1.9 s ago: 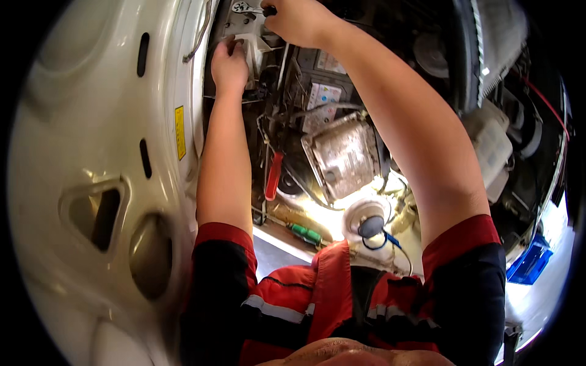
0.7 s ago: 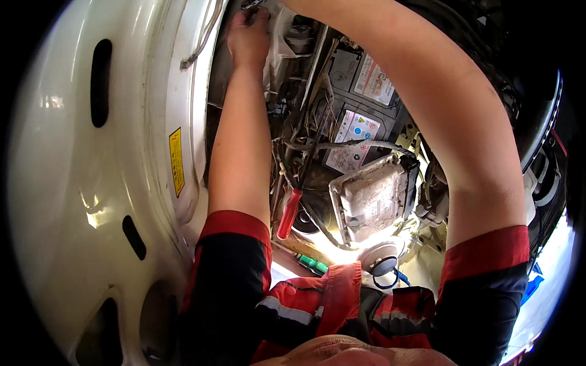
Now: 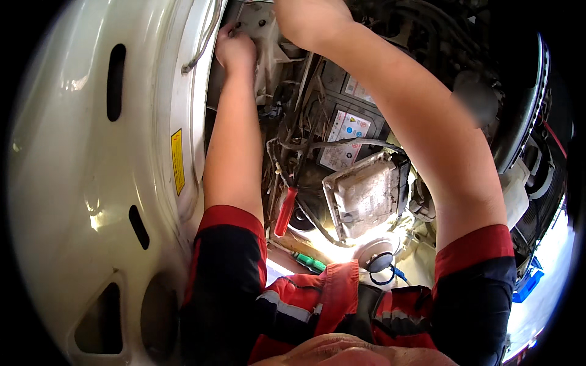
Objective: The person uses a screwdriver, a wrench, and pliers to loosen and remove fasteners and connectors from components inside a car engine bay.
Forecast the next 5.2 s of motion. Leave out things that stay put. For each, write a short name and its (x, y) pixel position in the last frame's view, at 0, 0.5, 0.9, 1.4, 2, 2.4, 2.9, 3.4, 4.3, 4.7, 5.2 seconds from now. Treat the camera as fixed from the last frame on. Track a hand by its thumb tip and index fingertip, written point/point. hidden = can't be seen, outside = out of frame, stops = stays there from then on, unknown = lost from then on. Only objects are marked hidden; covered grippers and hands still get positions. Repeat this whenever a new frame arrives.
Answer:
chrome ratchet wrench with dark grip: (254, 14) (256, 13) (217, 21) (219, 28) (247, 13) (300, 1) (328, 10) (329, 11) (326, 12) (331, 12) (325, 12)
left hand: (238, 33)/(234, 24) (236, 30)/(231, 28) (214, 27)/(220, 23) (235, 39)/(223, 36) (244, 20)/(240, 21) (237, 23)/(231, 23) (237, 22)/(231, 27) (239, 20)/(235, 28) (238, 19)/(232, 25) (242, 20)/(236, 26) (232, 19)/(229, 23)
right hand: (290, 20)/(292, 14) (276, 24)/(275, 18) (240, 22)/(239, 21) (236, 55)/(232, 52) (264, 19)/(266, 8) (318, 11)/(312, 5) (352, 35)/(339, 21) (349, 37)/(339, 23) (349, 37)/(339, 23) (352, 36)/(342, 23) (346, 31)/(340, 25)

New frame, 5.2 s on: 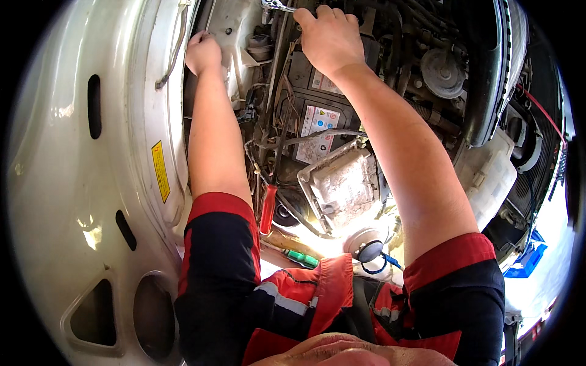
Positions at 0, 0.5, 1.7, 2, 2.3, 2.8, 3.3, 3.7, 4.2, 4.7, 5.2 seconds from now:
left hand: (205, 28)/(203, 32) (211, 29)/(207, 37) (215, 30)/(208, 36) (218, 30)/(209, 39) (216, 26)/(206, 37) (217, 28)/(211, 33) (211, 35)/(210, 35) (213, 36)/(212, 36) (229, 30)/(223, 30) (230, 22)/(225, 28) (229, 18)/(224, 27)

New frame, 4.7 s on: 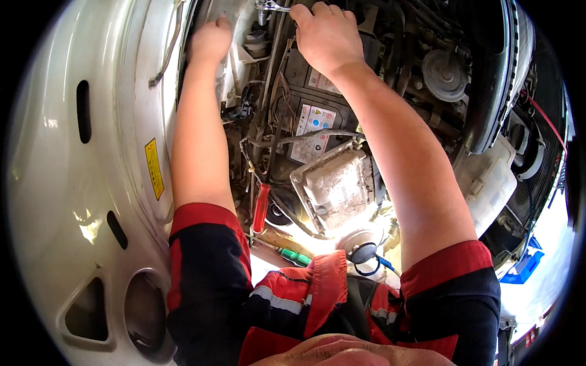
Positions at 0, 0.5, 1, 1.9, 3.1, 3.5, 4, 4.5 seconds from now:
left hand: (225, 17)/(220, 24) (224, 14)/(220, 23) (226, 18)/(219, 22) (225, 17)/(219, 27) (202, 28)/(211, 28) (226, 28)/(222, 29) (224, 30)/(221, 26) (220, 27)/(214, 25)

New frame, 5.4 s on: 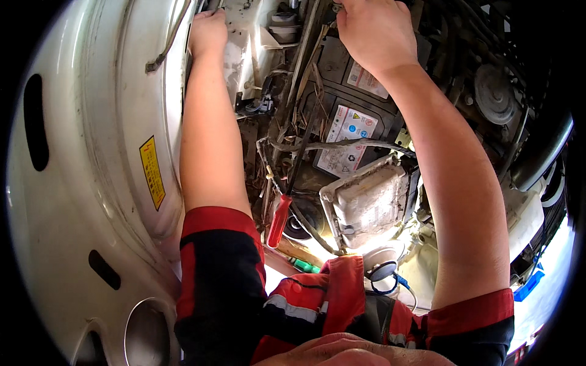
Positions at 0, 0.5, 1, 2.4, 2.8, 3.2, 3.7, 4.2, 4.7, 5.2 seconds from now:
red-handled forked screwdriver (clip pry tool): (292, 182) (292, 182) (292, 182) (274, 95) (200, 83) (203, 59) (222, 63) (237, 99) (254, 89) (282, 112)
left hand: (221, 9)/(216, 13) (225, 6)/(220, 8) (233, 63)/(245, 55) (256, 43)/(264, 61) (242, 30)/(247, 44) (246, 24)/(246, 36) (260, 25)/(259, 34) (249, 38)/(253, 48) (249, 6)/(242, 3) (244, 7)/(240, 2)
right hand: (347, 9)/(347, 3) (348, 8)/(348, 2) (356, 5)/outside (268, 168)/(277, 108) (153, 158)/(206, 105) (131, 140)/(192, 104) (163, 132)/(208, 96) (212, 170)/(235, 109) (233, 165)/(260, 89) (268, 206)/(291, 121)

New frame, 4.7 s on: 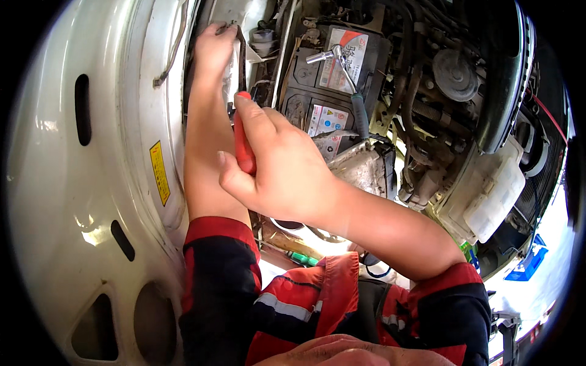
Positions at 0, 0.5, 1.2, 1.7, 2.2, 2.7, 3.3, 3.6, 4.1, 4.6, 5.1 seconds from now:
red-handled forked screwdriver (clip pry tool): (243, 98) (267, 116) (277, 129) (283, 132) (286, 143) (287, 142) (288, 140) (291, 140) (297, 132) (299, 124) (269, 85)
small dark fastener: hidden hidden hidden hidden hidden hidden hidden hidden (216, 56) (221, 75) hidden
left hand: (233, 26)/(227, 22) (229, 26)/(225, 22) (229, 23)/(220, 25) (235, 20)/(227, 33) (237, 18)/(234, 26) (236, 19)/(233, 25) (229, 17)/(229, 21) (229, 20)/(232, 25) (208, 45)/(216, 41) (207, 70)/(214, 66) (217, 52)/(219, 51)
right hand: (229, 158)/(247, 97) (259, 186)/(272, 119) (273, 198)/(281, 124) (285, 195)/(285, 127) (298, 207)/(287, 141) (299, 205)/(289, 140) (298, 202)/(289, 136) (300, 202)/(293, 137) (304, 196)/(296, 130) (299, 191)/(293, 124) (278, 148)/(263, 91)

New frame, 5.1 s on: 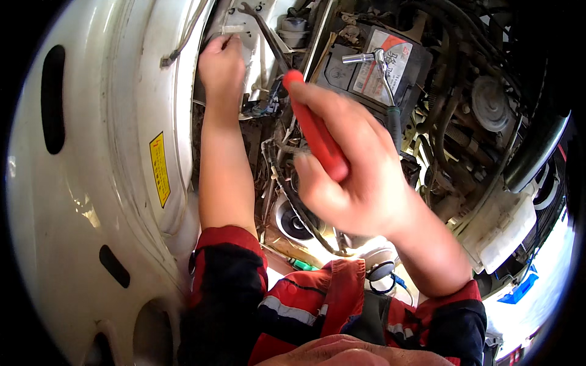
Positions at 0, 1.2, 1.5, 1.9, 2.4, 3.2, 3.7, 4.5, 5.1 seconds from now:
red-handled forked screwdriver (clip pry tool): (293, 80) (234, 4) outside (241, 2) (254, 6) hidden hidden (259, 6) (387, 83)
left hand: (235, 35)/(236, 35) (237, 23)/(225, 22) (239, 22)/(224, 21) (242, 22)/(229, 22) (241, 25)/(227, 24) (247, 19)/(240, 25) (246, 22)/(235, 24) (245, 20)/(236, 20) (239, 12)/(239, 11)
right hand: (309, 163)/(299, 89) outside outside outside outside outside outside outside (407, 144)/(417, 96)

